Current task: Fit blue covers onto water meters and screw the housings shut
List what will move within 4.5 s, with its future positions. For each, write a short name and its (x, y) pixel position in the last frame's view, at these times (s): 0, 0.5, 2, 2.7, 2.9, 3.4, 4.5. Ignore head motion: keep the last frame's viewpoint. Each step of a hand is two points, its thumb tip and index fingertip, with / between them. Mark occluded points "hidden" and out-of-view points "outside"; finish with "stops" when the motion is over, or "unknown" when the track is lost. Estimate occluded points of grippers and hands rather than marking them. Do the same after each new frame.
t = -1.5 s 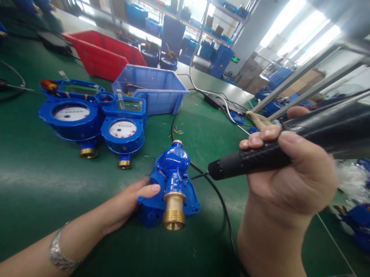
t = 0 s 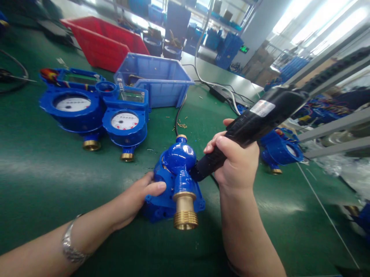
black electric screwdriver: (246, 132) (346, 191) (293, 179) (213, 221) (237, 226) hidden (248, 182)
left hand: (169, 180)/(174, 174) (168, 181)/(172, 176) (169, 184)/(170, 176) (168, 182)/(175, 179) (167, 185)/(175, 177) (170, 186)/(175, 177) (172, 189)/(179, 178)
right hand: (216, 139)/(226, 122) (321, 180)/(357, 142) (249, 183)/(261, 153) (194, 263)/(176, 234) (217, 250)/(192, 223) unknown

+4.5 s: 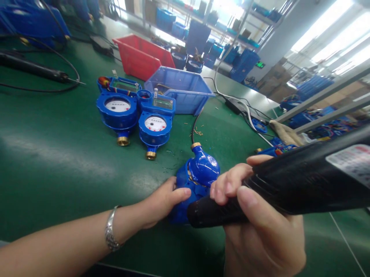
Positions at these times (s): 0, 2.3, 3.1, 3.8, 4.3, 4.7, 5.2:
blue water meter with brass fittings: (195, 182) (202, 197) (203, 197) (204, 200) (195, 197) (193, 192) (200, 198)
black electric screwdriver: (283, 183) (336, 216) (267, 147) (275, 149) hidden (254, 182) (277, 202)
left hand: (195, 189)/(197, 180) (195, 189)/(195, 177) (198, 195)/(189, 179) (173, 141)/(180, 139) (134, 175)/(144, 171) (188, 199)/(179, 186) (183, 172)/(181, 154)
right hand: (237, 182)/(252, 161) outside (231, 160)/(245, 139) (228, 161)/(239, 134) unknown

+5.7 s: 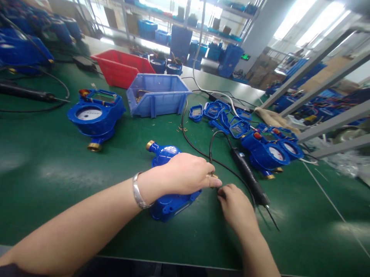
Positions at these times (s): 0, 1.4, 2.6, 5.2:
blue water meter with brass fittings: (173, 196) (178, 191) (202, 203) (72, 121)
blue water meter with exposed LCD board: (266, 154) (266, 154) (266, 154) (298, 155)
left hand: (221, 180)/(211, 176) (186, 189)/(190, 177) unknown
right hand: (223, 195)/(220, 196) (201, 169)/(189, 162) (228, 186)/(212, 177) (305, 157)/(306, 148)

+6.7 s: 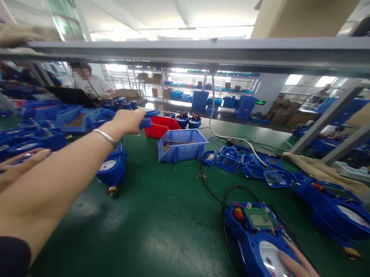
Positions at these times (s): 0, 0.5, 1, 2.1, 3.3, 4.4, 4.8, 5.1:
blue water meter with exposed LCD board: hidden (262, 254) (257, 255) (254, 253) (256, 251) (194, 252) (194, 249) (193, 253)
blue cover with window: hidden (228, 162) (228, 162) (231, 176) hidden hidden hidden hidden
blue cover with window: hidden hidden hidden hidden (213, 171) (209, 169) (211, 168) (222, 176)

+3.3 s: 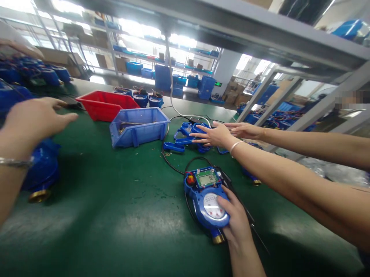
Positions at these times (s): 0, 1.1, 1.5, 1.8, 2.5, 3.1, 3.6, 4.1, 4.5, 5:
blue water meter with exposed LCD board: (208, 200) (158, 218) (158, 216) (157, 219) stops
blue cover with window: (174, 147) (171, 146) (173, 144) (181, 149) (189, 144) (193, 143) (196, 142) (183, 151) (183, 176) (177, 167)
right hand: (215, 194)/(219, 185) (179, 156)/(181, 148) (178, 149)/(180, 148) (189, 153)/(191, 153) (198, 153)/(201, 150) (202, 153)/(205, 149) (206, 153)/(210, 150) (196, 156)/(197, 152) (175, 179)/(165, 188) (191, 160)/(166, 172)

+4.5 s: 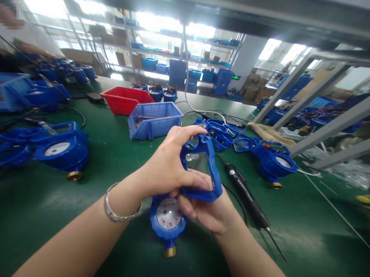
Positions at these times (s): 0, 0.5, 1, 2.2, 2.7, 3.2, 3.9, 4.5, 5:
blue water meter with exposed LCD board: (168, 213) (168, 213) (168, 213) (168, 213) (168, 213) (170, 206) stops
blue cover with window: (199, 168) (194, 160) (188, 170) (196, 161) (219, 154) (198, 163) (187, 164) stops
left hand: (203, 176)/(205, 132) (183, 151)/(183, 128) (189, 165)/(182, 140) (157, 137)/(160, 140) (136, 145)/(138, 141) (149, 168)/(152, 168) (153, 172)/(158, 167) (157, 185)/(157, 171) (156, 181)/(156, 170)
right hand: (190, 171)/(180, 179) (206, 155)/(181, 164) (198, 162)/(179, 169) (211, 154)/(191, 156) (238, 151)/(213, 147) (208, 169)/(196, 159) (195, 170)/(187, 162) (194, 173)/(185, 161) (194, 172)/(185, 159)

